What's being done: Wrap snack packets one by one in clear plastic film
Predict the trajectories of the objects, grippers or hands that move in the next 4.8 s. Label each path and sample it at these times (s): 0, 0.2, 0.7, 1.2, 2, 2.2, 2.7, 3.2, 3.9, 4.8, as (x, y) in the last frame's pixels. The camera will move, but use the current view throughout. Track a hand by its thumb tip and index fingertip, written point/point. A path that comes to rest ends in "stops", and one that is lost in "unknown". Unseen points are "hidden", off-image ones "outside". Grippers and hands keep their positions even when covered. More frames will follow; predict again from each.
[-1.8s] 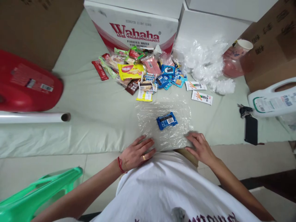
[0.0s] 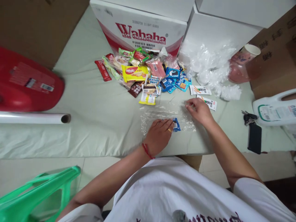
clear plastic film sheet: (167, 120) (168, 121) (168, 120) (168, 124) (164, 127) (165, 126) (167, 125) (168, 123) (173, 124) (177, 129)
left hand: (171, 129)/(176, 124) (170, 130)/(176, 125) (168, 131)/(175, 125) (163, 139)/(173, 133) (138, 125)/(136, 121) (154, 129)/(140, 116) (150, 123)/(148, 125) (158, 127)/(146, 113) (167, 129)/(169, 129) (165, 135)/(175, 128)
right hand: (186, 106)/(185, 104) (169, 105)/(168, 100) (169, 108)/(170, 110) (172, 136)/(169, 137) (172, 135)/(170, 136) (172, 135)/(169, 135) (169, 137)/(163, 135) (169, 136)/(162, 133) (170, 136)/(165, 130) (191, 126)/(189, 125)

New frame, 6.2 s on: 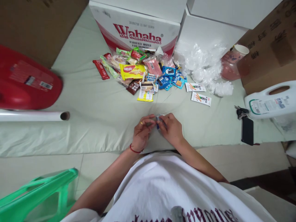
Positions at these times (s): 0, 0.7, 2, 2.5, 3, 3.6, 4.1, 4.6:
blue snack packet: (159, 122) (164, 120) (231, 96) (235, 62) (228, 70) stops
clear plastic film sheet: (159, 121) (164, 118) (231, 96) (235, 62) (228, 70) stops
clear plastic film sheet: hidden hidden hidden hidden hidden (212, 79) (200, 104) (174, 118)
left hand: (151, 127)/(153, 123) (162, 118)/(158, 113) (138, 128)/(139, 127) (138, 131)/(141, 128) (139, 130)/(141, 127) (139, 130)/(141, 128) (143, 128)/(146, 128) (172, 119)/(168, 120)
right hand: (158, 122)/(158, 119) (164, 129)/(162, 117) (238, 93)/(239, 97) (254, 55)/(241, 57) unknown

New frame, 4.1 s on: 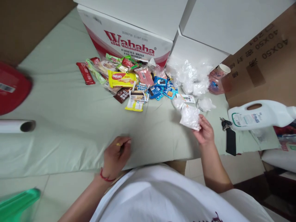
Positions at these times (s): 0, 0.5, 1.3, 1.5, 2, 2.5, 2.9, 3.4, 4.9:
clear plastic film sheet: (190, 117) (164, 131) (151, 134) (149, 131) (151, 134) (154, 135) (151, 135) (158, 139) (155, 144)
left hand: (130, 142)/(133, 141) (162, 132)/(157, 133) (150, 139)/(146, 137) (149, 138)/(145, 136) (154, 142)/(153, 139) (151, 136)/(150, 140) (154, 137)/(151, 140) (147, 133)/(145, 136) (151, 133)/(148, 133)
right hand: (198, 119)/(197, 118) (174, 133)/(173, 132) (197, 102)/(198, 101) (179, 112)/(179, 110) (153, 137)/(152, 133) (155, 139)/(157, 137) (154, 139)/(155, 137) (164, 133)/(165, 135) (165, 140)/(165, 139)

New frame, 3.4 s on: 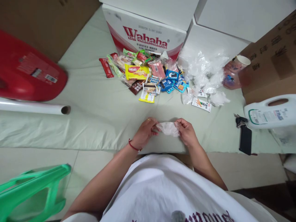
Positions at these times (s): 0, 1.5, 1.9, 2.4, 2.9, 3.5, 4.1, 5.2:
clear plastic film sheet: (168, 128) (165, 132) (165, 131) (169, 128) (173, 128) (172, 124) (171, 123) (170, 126)
left hand: (159, 121)/(156, 124) (162, 121)/(159, 122) (157, 117)/(156, 126) (162, 126)/(158, 125) (166, 126)/(163, 129) (157, 121)/(152, 124) (154, 117)/(149, 119) (159, 124)/(157, 122)
right hand: (175, 123)/(175, 126) (175, 129)/(175, 129) (186, 120)/(176, 124) (178, 123)/(177, 125) (182, 124)/(181, 124) (193, 121)/(193, 120) (192, 127)/(192, 125) (178, 124)/(177, 129)

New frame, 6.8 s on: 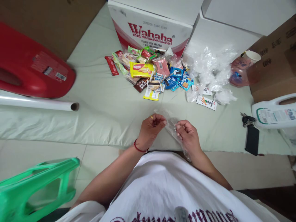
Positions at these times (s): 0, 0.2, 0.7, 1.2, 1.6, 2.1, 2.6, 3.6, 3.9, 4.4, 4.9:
clear plastic film sheet: (173, 126) (169, 128) (165, 129) (167, 127) (178, 126) (177, 125) (177, 125) (182, 131) (180, 131) (176, 129) (175, 128)
left hand: (169, 121)/(163, 121) (159, 113)/(161, 121) (157, 124)/(157, 128) (157, 131)/(153, 134) (153, 126)/(153, 132) (165, 130)/(160, 126) (163, 127)/(162, 125) (172, 135)/(174, 138) (172, 135)/(175, 136) (167, 124)/(164, 127) (166, 123)/(162, 126)
right hand: (176, 125)/(176, 128) (174, 130)/(172, 131) (173, 135)/(167, 133) (172, 137)/(168, 137) (171, 139)/(166, 139) (165, 138)/(162, 138) (169, 136)/(165, 135) (178, 126)/(175, 124) (176, 126)/(176, 127) (179, 123)/(180, 128) (179, 123)/(180, 127)

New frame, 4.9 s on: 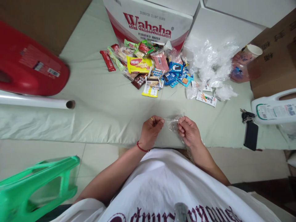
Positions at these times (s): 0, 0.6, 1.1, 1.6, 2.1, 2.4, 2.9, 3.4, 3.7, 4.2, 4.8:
clear plastic film sheet: (175, 125) (176, 125) (179, 122) (164, 127) (165, 117) (169, 109) (168, 112) (167, 116) (166, 115) (166, 115) (170, 117)
left hand: (166, 120)/(162, 123) (163, 115)/(159, 118) (165, 118)/(161, 119) (144, 108)/(142, 111) (142, 100)/(143, 100) (144, 98)/(143, 97) (149, 98)/(144, 90) (156, 122)/(164, 122) (146, 123)/(147, 126) (145, 110)/(142, 124) (147, 120)/(142, 119)
right hand: (179, 120)/(180, 124) (177, 122)/(179, 124) (172, 120)/(172, 120) (176, 129)/(178, 128) (185, 107)/(190, 107) (192, 103)/(195, 102) (167, 117)/(161, 115) (168, 119)/(164, 120) (186, 118)/(182, 119) (192, 128)/(187, 129) (205, 125)/(199, 122)

